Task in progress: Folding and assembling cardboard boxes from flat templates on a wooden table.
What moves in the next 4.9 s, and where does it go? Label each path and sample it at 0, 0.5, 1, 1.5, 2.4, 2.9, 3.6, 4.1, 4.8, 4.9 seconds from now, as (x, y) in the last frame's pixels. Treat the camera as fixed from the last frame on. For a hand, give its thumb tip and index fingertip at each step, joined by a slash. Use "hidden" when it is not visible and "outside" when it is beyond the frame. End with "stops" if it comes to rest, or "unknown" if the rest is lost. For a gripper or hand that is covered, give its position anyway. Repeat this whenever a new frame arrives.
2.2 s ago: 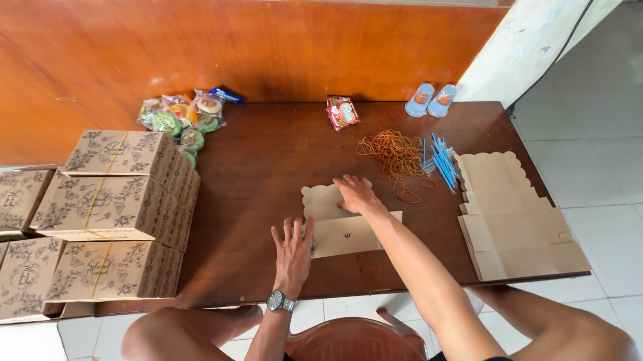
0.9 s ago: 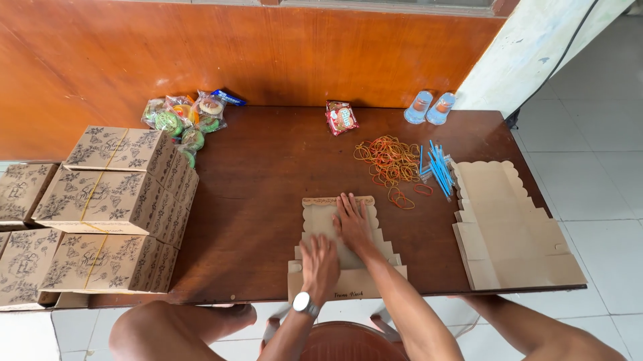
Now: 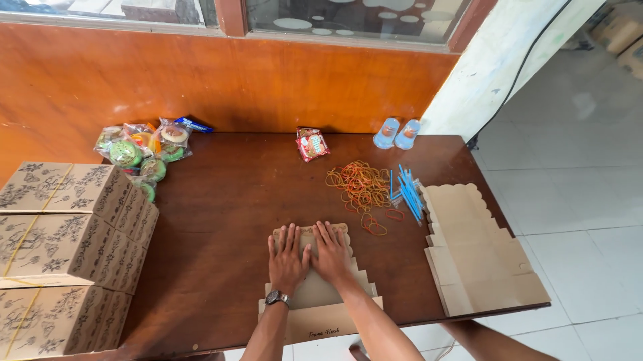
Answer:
left hand: (310, 245)/(299, 227) (301, 246)/(287, 230) (300, 249)/(284, 229) (301, 249)/(284, 229) (309, 251)/(300, 237) (344, 345)/(328, 320) (332, 339)/(328, 309) (311, 339)/(326, 306) (314, 337)/(325, 307) (315, 336)/(319, 307)
right hand: (307, 249)/(314, 226) (319, 247)/(338, 225) (319, 245)/(338, 226) (316, 248)/(314, 229) (322, 236)/(318, 225) (315, 238)/(317, 224) (306, 227)/(321, 225) (322, 242)/(322, 238) (317, 296)/(324, 294) (313, 300)/(324, 293)

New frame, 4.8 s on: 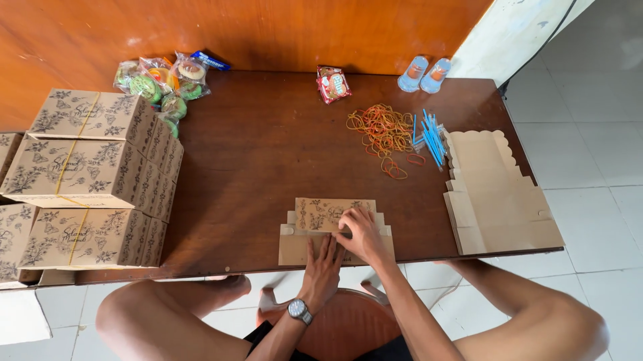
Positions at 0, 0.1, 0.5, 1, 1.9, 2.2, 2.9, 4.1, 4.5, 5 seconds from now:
left hand: (334, 269)/(344, 243) (335, 268)/(339, 243) (339, 247)/(339, 227) (333, 239)/(330, 220) (333, 238)/(331, 223) (333, 238)/(329, 215) (343, 220)/(340, 199) (309, 223)/(304, 221) (333, 244)/(323, 249) (326, 241)/(331, 218)
right hand: (338, 233)/(345, 230) (334, 236)/(345, 230) (338, 240)/(344, 233) (339, 227)/(337, 218) (344, 229)/(351, 201) (343, 228)/(351, 201) (350, 224)/(354, 201) (370, 226)/(378, 208) (382, 219)/(388, 230) (391, 217)/(391, 212)

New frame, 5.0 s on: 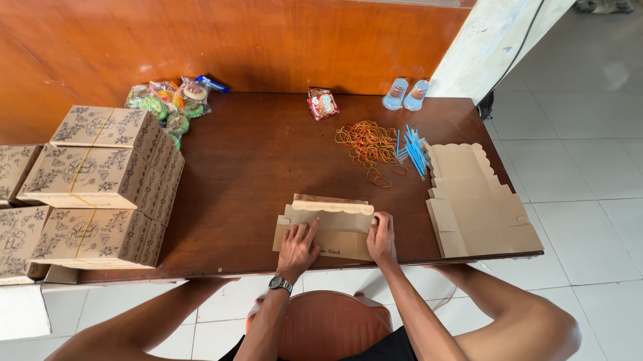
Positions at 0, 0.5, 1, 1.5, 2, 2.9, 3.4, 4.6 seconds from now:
brown cardboard box template: (330, 229) (328, 220) (326, 221) (316, 207) (304, 201) (299, 205) (305, 211) (315, 211)
left hand: (314, 243)/(318, 221) (323, 240)/(317, 195) (323, 235)/(312, 208) (322, 245)/(325, 241) (316, 254)/(310, 239) (276, 277)/(283, 241) (272, 274)/(281, 244) (267, 237)/(255, 224)
right hand: (375, 220)/(374, 215) (369, 226)/(372, 222) (370, 224)/(371, 224) (391, 211)/(381, 214) (373, 217)/(377, 219) (357, 223)/(360, 220) (343, 229)/(348, 216) (361, 227)/(368, 220)

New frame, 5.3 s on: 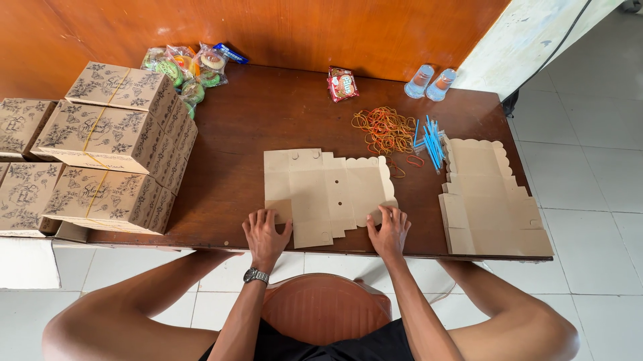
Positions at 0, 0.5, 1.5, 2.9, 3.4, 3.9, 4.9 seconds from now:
left hand: (287, 223)/(277, 218) (288, 223)/(277, 218) (272, 225)/(277, 218) (286, 239)/(292, 225) (293, 228)/(285, 224) (291, 229)/(299, 219) (328, 219)/(298, 211)

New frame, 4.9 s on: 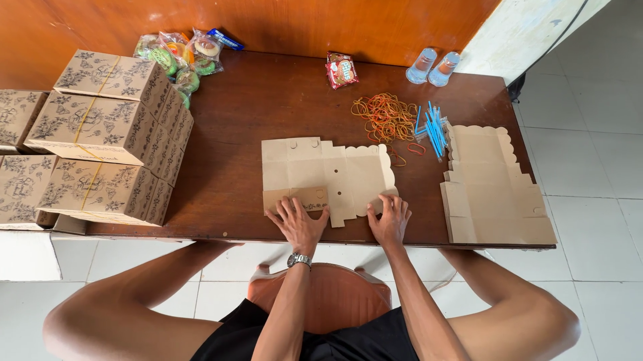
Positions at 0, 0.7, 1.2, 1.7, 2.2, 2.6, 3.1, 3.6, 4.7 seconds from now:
left hand: (327, 208)/(297, 201) (303, 212)/(301, 206) (292, 218)/(302, 207) (325, 223)/(330, 211) (327, 229)/(331, 219) (337, 221)/(334, 206) (351, 207)/(331, 202) (342, 206)/(330, 201) (348, 206)/(329, 199)

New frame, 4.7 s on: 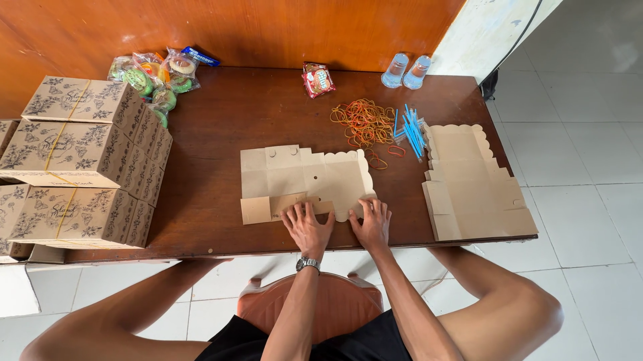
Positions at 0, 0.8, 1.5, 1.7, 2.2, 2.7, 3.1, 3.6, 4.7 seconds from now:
left hand: (332, 212)/(312, 206) (319, 217)/(323, 211) (328, 225)/(335, 208) (330, 226)/(332, 221) (332, 224)/(337, 207) (333, 223)/(336, 205) (333, 224)/(341, 209) (333, 224)/(340, 208) (342, 220)/(351, 206)
right hand: (351, 211)/(360, 204) (355, 211)/(359, 203) (377, 211)/(369, 206) (377, 211)/(371, 205) (375, 211)/(370, 207) (360, 205)/(371, 206) (360, 204)/(372, 206) (354, 204)/(371, 205) (354, 201)/(368, 205)

